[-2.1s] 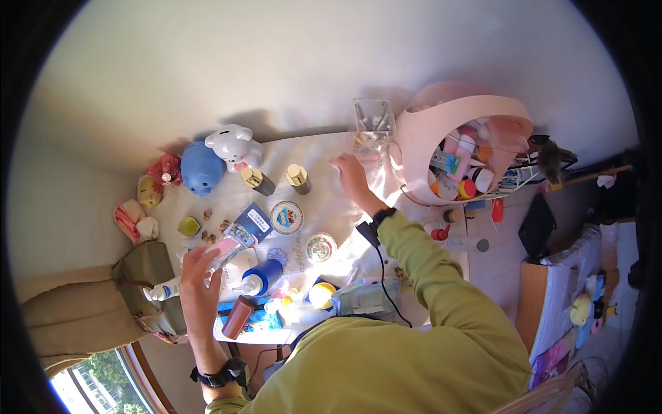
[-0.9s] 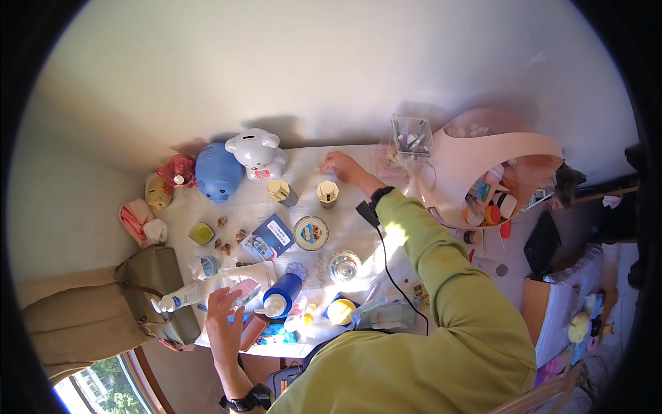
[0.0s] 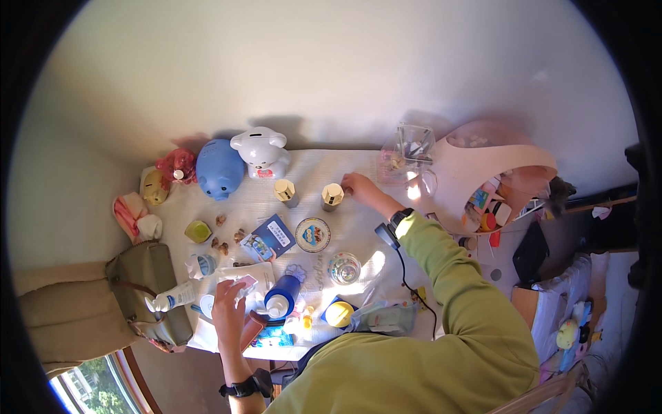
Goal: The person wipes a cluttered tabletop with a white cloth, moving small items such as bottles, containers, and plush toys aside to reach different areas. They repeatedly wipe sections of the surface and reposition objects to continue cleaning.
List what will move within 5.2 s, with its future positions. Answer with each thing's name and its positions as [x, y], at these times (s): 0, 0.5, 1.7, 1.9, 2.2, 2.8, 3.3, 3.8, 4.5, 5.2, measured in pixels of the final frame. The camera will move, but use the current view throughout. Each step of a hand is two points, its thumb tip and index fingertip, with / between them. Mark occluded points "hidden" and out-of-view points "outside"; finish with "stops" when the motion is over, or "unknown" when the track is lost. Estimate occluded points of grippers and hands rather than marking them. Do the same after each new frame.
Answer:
white wipe cloth: [346, 190] [360, 179] [381, 222] [380, 224] [387, 233] [391, 239] [386, 243] [392, 239] [400, 247] [397, 251]
left hand: [243, 301]/[242, 286] [233, 292]/[233, 278] [198, 281]/[192, 268] [206, 287]/[200, 278] [356, 273]/[353, 261] [370, 231]/[369, 232] [377, 218]/[375, 222] [388, 249]/[391, 225] [390, 242]/[382, 226] [387, 239]/[383, 236]
right hand: [348, 191]/[341, 192] [365, 179]/[359, 178] [386, 217]/[380, 209] [386, 219]/[381, 212] [395, 231]/[390, 222] [408, 234]/[408, 230] [393, 261]/[399, 250] [399, 252]/[399, 242] [417, 246]/[410, 242] [413, 242]/[422, 233]

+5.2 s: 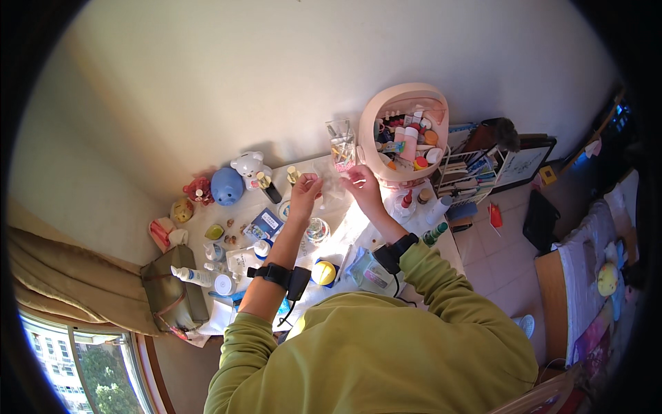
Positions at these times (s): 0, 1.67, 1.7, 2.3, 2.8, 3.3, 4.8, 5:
white wipe cloth: [333, 188] [354, 197] [354, 197] [351, 197] [339, 189] [341, 193] [317, 176] [308, 169]
left hand: [321, 179]/[318, 179] [353, 207]/[350, 200] [352, 205]/[349, 198] [349, 205]/[348, 201] [321, 187]/[320, 187] [307, 185]/[306, 183] [299, 189]/[297, 174] [301, 192]/[298, 179]
right hand: [341, 179]/[347, 173] [352, 180]/[346, 180] [353, 180]/[347, 179] [350, 182]/[344, 180] [363, 183]/[359, 183] [375, 179]/[373, 179] [307, 190]/[309, 171] [301, 186]/[301, 169]

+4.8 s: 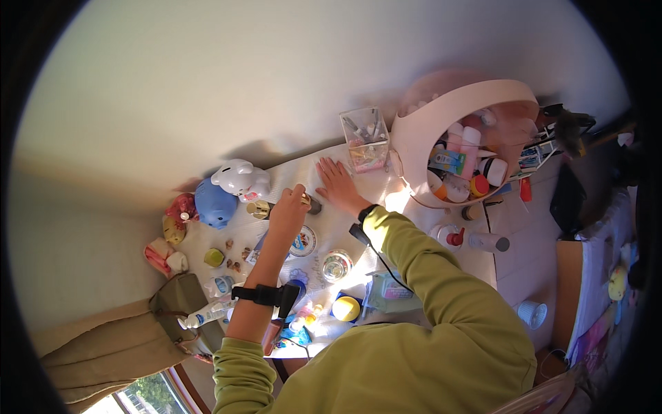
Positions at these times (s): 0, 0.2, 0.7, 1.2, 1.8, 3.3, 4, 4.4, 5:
white wipe cloth: [331, 171] [317, 158] [336, 204] [304, 164] [287, 168] [321, 168] [320, 158] [286, 190] [335, 155]
dark bottle with gold cap: [309, 204] [309, 204] [280, 230] [282, 240] [278, 237] [277, 245] stops
left hand: [308, 208]/[303, 187] [311, 213]/[305, 195] [280, 242]/[275, 221] [287, 254]/[283, 234] stops
right hand: [318, 190]/[319, 164] [310, 183]/[307, 160] [328, 227]/[318, 205] [297, 191]/[292, 168] [285, 192]/[277, 172] [315, 186]/[313, 163] [310, 182]/[309, 159] [288, 206]/[275, 191] [319, 176]/[325, 152]

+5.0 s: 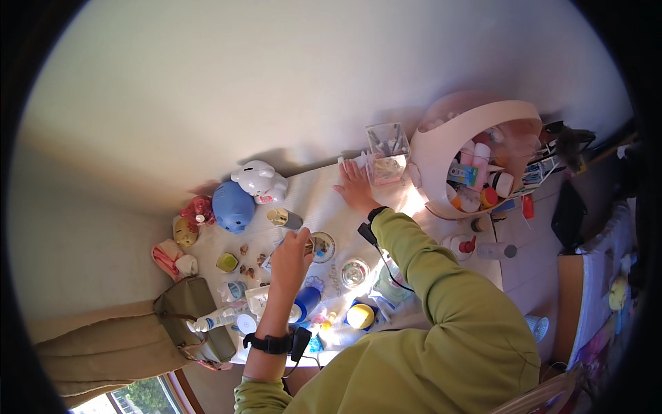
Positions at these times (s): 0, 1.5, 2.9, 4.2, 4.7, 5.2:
white wipe cloth: [352, 168] [363, 188] [355, 185] [387, 231] [367, 235] [361, 247]
dark bottle with gold cap: [312, 246] [315, 254] [314, 253] [321, 330] stops
left hand: [311, 256]/[307, 240] [310, 252]/[306, 236] [309, 251]/[305, 235] [351, 233]/[357, 243] [346, 253]/[350, 235] [326, 251]/[329, 235]
right hand: [336, 187]/[342, 165] [352, 202]/[354, 183] [346, 201]/[346, 180] [425, 225]/[402, 214] [394, 240]/[384, 214] [395, 237]/[380, 227]

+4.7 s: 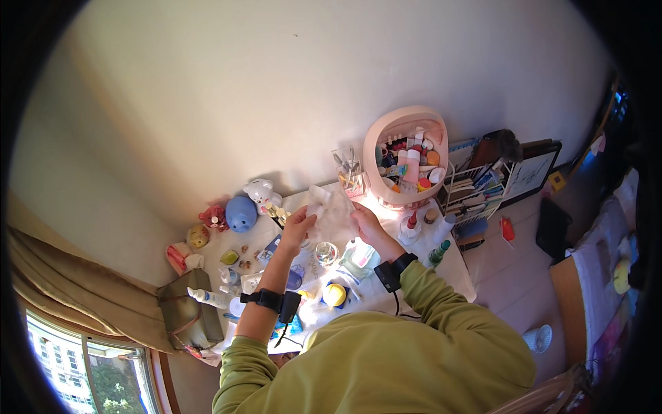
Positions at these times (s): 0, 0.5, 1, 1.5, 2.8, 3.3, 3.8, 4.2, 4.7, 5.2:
white wipe cloth: [330, 210] [329, 226] [346, 225] [350, 234] [329, 227] [313, 198] [305, 223] [295, 203] [304, 224] [320, 214]
dark bottle with gold cap: [283, 219] [283, 219] [283, 219] [295, 217] [294, 215] [294, 219] [294, 220] [294, 223] [295, 226] [295, 229]
left hand: [314, 218]/[318, 208] [302, 225]/[306, 217] [349, 249]/[348, 227] [293, 221]/[294, 212] [291, 228]/[294, 215] stops
right hand: [350, 215]/[343, 200] [353, 218]/[342, 214] [353, 218]/[348, 219] [339, 236]/[338, 228] [328, 242]/[319, 229] [308, 214]/[305, 201] [310, 235]/[299, 226] [297, 206]/[294, 203] [307, 235]/[297, 233] [315, 227]/[312, 214]

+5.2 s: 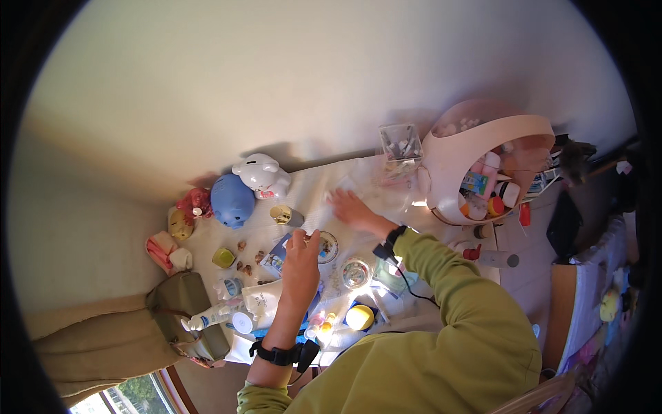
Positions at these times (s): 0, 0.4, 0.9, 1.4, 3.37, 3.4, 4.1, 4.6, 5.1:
white wipe cloth: [340, 195] [338, 164] [366, 206] [358, 163] [364, 221] [363, 221] [389, 170] [397, 203] [389, 217]
clear acrylic brush holder: [399, 153] [399, 153] [399, 153] [399, 153] [327, 164] [324, 165] [307, 170] stops
left hand: [309, 256]/[317, 233] [307, 256]/[315, 233] [313, 252]/[316, 233] [310, 252]/[315, 234] [317, 181]/[315, 131] [311, 182]/[309, 133] [282, 183]/[292, 135] stops
right hand: [334, 213]/[329, 193] [328, 184]/[331, 164] [356, 230]/[359, 203] [340, 181]/[354, 160] [350, 248]/[349, 224] [348, 251]/[345, 228] [367, 182]/[380, 162] [376, 224]/[388, 200] [369, 236]/[381, 211]

